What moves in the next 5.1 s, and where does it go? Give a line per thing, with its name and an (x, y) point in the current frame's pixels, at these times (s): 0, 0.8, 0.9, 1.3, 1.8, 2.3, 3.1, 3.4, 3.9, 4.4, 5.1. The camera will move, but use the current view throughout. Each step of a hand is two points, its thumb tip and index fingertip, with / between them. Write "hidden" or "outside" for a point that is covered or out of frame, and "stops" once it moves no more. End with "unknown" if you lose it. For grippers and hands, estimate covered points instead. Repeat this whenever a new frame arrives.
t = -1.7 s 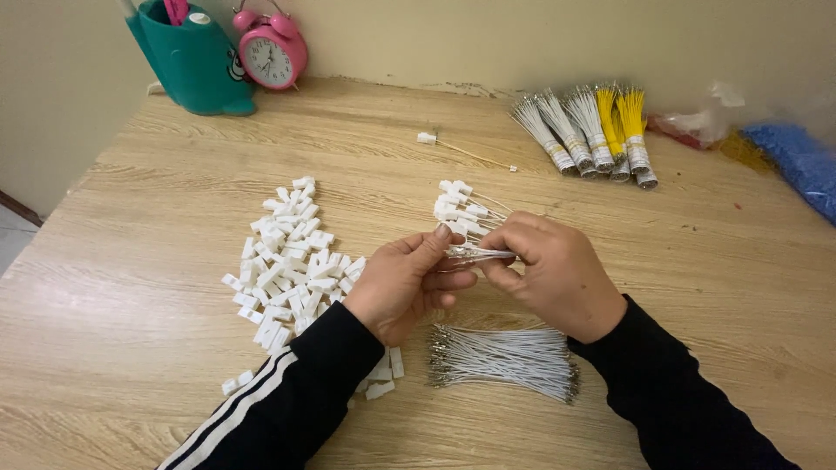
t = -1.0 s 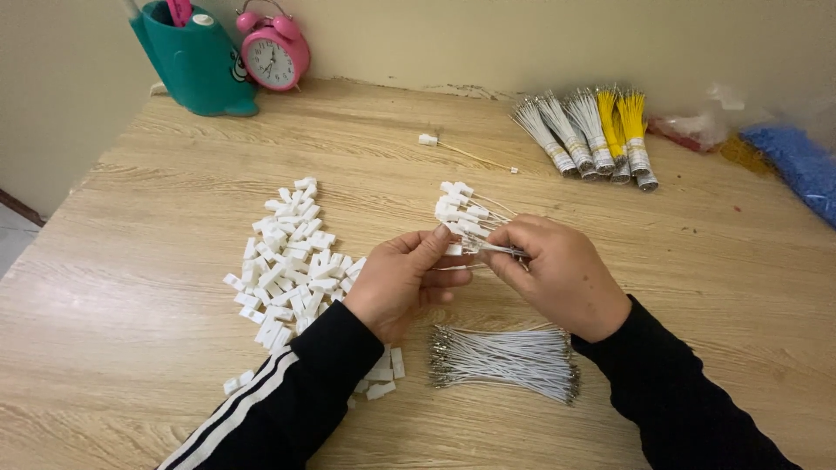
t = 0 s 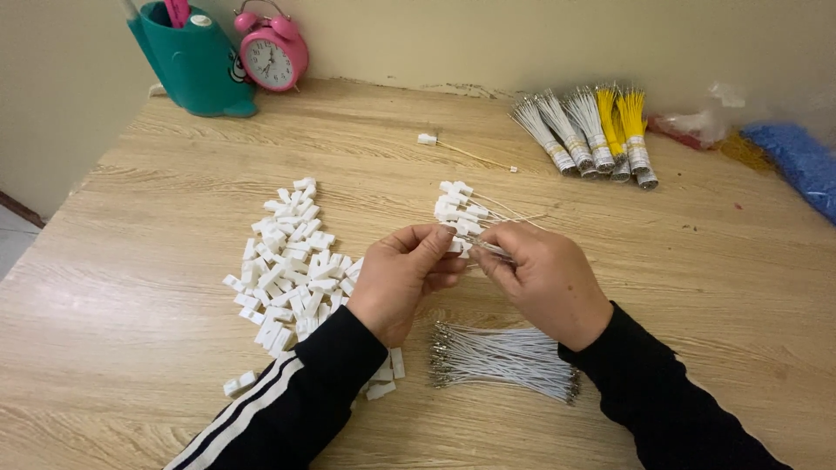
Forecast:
small bunch of white wires: (494, 249) (494, 248) (496, 249) (500, 250) (586, 182) (651, 209) (584, 206) (565, 214) (548, 224) (568, 237) (535, 261)
white plastic connector: (456, 245) (457, 243) (461, 243) (469, 246) (444, 268) stops
white plastic connector: hidden hidden hidden hidden hidden hidden hidden hidden hidden (452, 231) (468, 249)
left hand: (448, 226)/(453, 237) (450, 226)/(454, 240) (452, 228)/(455, 241) (459, 236)/(461, 240) (450, 229)/(445, 227) (457, 249)/(452, 242) (466, 223)/(459, 210) (325, 162)/(314, 153) (320, 187)/(311, 184) (439, 231)/(450, 207) (455, 234)/(466, 236)
right hand: (476, 256)/(472, 250) (476, 253)/(474, 248) (478, 254)/(478, 247) (487, 257)/(482, 252) (559, 169)/(545, 186) (630, 207)/(615, 213) (561, 212)/(543, 215) (541, 219)/(543, 245) (522, 229)/(514, 232) (538, 244)/(531, 242) (513, 262)/(510, 255)

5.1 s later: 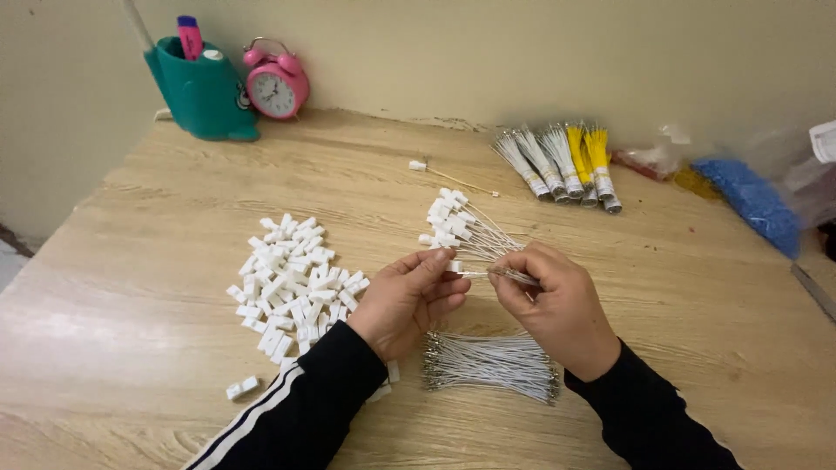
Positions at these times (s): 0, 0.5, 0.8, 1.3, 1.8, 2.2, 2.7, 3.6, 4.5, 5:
small bunch of white wires: (515, 275) (513, 277) (509, 281) (505, 284) (511, 282) (508, 288) (501, 293) (567, 233) (514, 252) (521, 256)
white plastic connector: (455, 266) (452, 269) (458, 274) (461, 278) (451, 272) (451, 272) (461, 280) (440, 259) stops
left hand: (442, 252)/(452, 255) (442, 255)/(453, 261) (448, 258)/(456, 264) (451, 260)/(455, 270) (439, 256)/(448, 264) (438, 256)/(449, 262) (450, 263)/(455, 272) (437, 243)/(428, 242) (382, 355)/(384, 344) (384, 376)/(399, 371)
right hand: (495, 276)/(492, 270) (498, 276)/(493, 270) (491, 280)/(489, 272) (488, 284)/(486, 278) (497, 284)/(497, 274) (491, 288)/(491, 280) (482, 293)/(480, 284) (556, 229)/(542, 228) (505, 258)/(502, 268) (507, 262)/(502, 259)

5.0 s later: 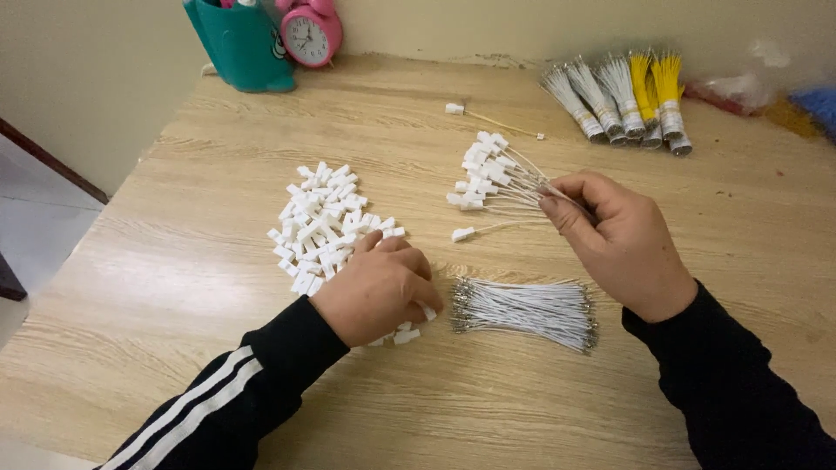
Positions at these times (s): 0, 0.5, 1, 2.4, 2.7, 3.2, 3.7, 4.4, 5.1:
small bunch of white wires: (564, 197) (569, 201) (569, 206) (552, 215) (548, 215) (546, 219) (539, 211) (541, 200) (544, 203)
white plastic connector: hidden (476, 187) (493, 194) (505, 204) (510, 204) (509, 208) (499, 217) (497, 213) hidden
left hand: (418, 320)/(433, 316) (480, 202)/(488, 163) (486, 194)/(494, 179) (505, 206)/(502, 199) (506, 203)/(500, 197) (508, 208)/(502, 202) (406, 269)/(411, 259) (448, 221)/(454, 213) (505, 216)/(506, 209)
right hand: (547, 204)/(543, 201) (549, 202)/(541, 202) (548, 212)/(543, 208) (539, 218)/(537, 216) (537, 219)/(537, 217) (530, 221)/(529, 215) (530, 214)/(525, 209) (540, 203)/(533, 220) (536, 210)/(526, 218)

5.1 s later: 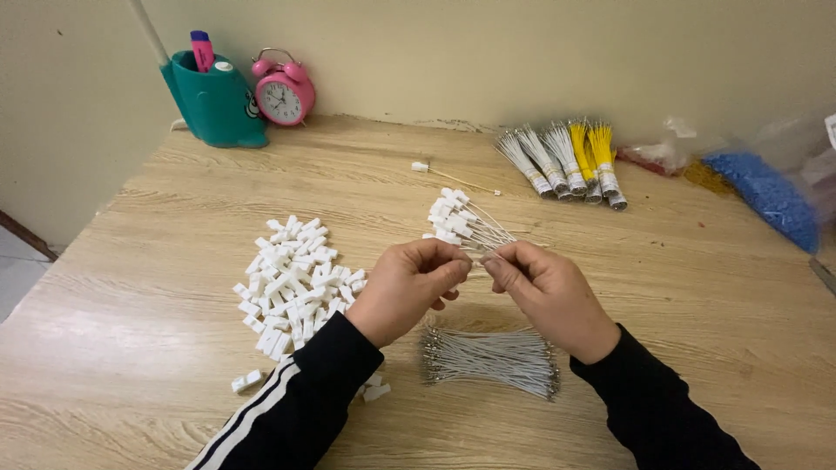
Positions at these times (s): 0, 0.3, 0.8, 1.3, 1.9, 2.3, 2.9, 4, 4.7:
small bunch of white wires: (499, 256) (508, 265) (510, 268) (511, 267) (511, 270) (506, 271) (494, 273) (525, 283) (499, 287)
white plastic connector: hidden (458, 277) (452, 257) (456, 259) (459, 261) (462, 264) (466, 267) (410, 267) (410, 267)
left hand: (466, 268)/(466, 261) (461, 262)/(466, 257) (439, 247)/(449, 242) (444, 249)/(451, 247) (447, 251)/(451, 250) (451, 253)/(453, 253) (456, 259)/(456, 257) (355, 292)/(357, 284) (370, 265)/(368, 257)
right hand: (493, 262)/(484, 270) (494, 265)/(486, 264) (493, 276)/(489, 275) (495, 274)/(494, 273) (496, 272)/(489, 272) (491, 273)/(489, 271) (484, 275)/(478, 273) (519, 287)/(513, 287) (491, 294)/(487, 291)

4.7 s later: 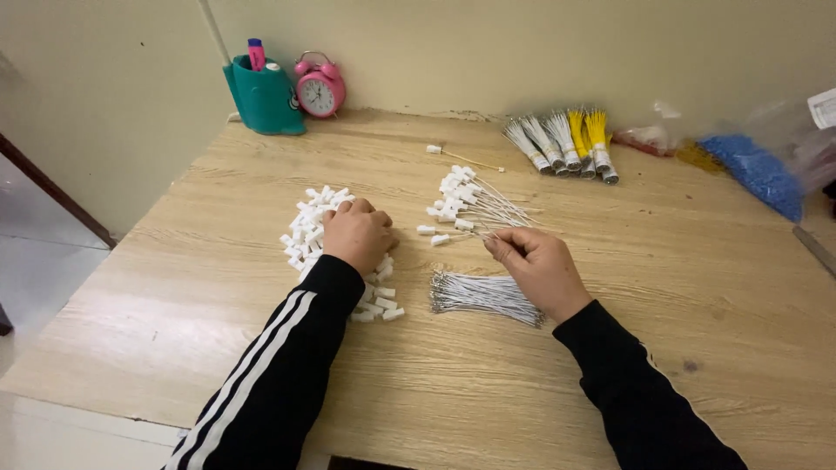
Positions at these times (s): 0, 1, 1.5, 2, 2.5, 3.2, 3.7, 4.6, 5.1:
small bunch of white wires: (496, 238) (481, 234) (485, 242) (488, 221) (497, 220) (494, 227) stops
left hand: (391, 233)/(389, 226) (447, 242)/(449, 228) (400, 310)/(408, 292) (410, 237)/(412, 230) (455, 244)/(453, 224) stops
right hand: (490, 242)/(487, 243) (476, 237)/(473, 232) (470, 247)/(470, 244) (475, 226)/(472, 226) (485, 226)/(480, 224) (479, 232)/(477, 230) (482, 233)/(480, 228) (478, 234)/(479, 232) (476, 236)/(479, 236)

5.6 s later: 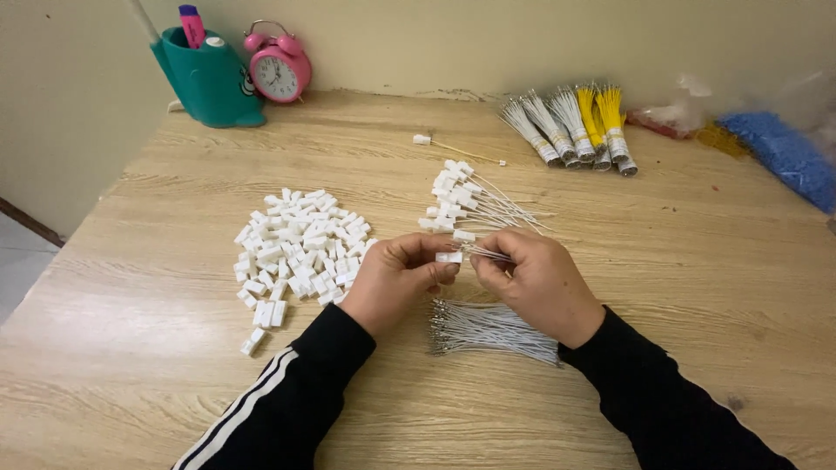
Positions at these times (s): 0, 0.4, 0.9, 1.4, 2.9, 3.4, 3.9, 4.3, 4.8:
small bunch of white wires: (494, 256) (486, 255) (514, 213) (498, 221) (507, 247) (505, 246) (506, 247) (503, 250) (500, 262)
white plastic connector: (448, 257) (448, 259) (450, 268) (451, 278) hidden hidden hidden hidden hidden
white plastic connector: hidden hidden hidden hidden (444, 248) (449, 255) (451, 256) (452, 258) (455, 266)
left hand: (460, 270)/(459, 248) (462, 271)/(458, 249) (457, 256)/(461, 239) (377, 257)/(380, 247) (442, 257)/(451, 234) (449, 265)/(456, 247) (441, 257)/(454, 244) (442, 259)/(453, 247) (445, 266)/(452, 257)
right hand: (475, 262)/(479, 259) (472, 263)/(470, 260) (510, 216)/(508, 214) (494, 226)/(488, 231) (488, 248)/(476, 244) (487, 255)/(484, 251) (488, 256)/(483, 251) (489, 261)/(481, 256) (483, 271)/(478, 262)

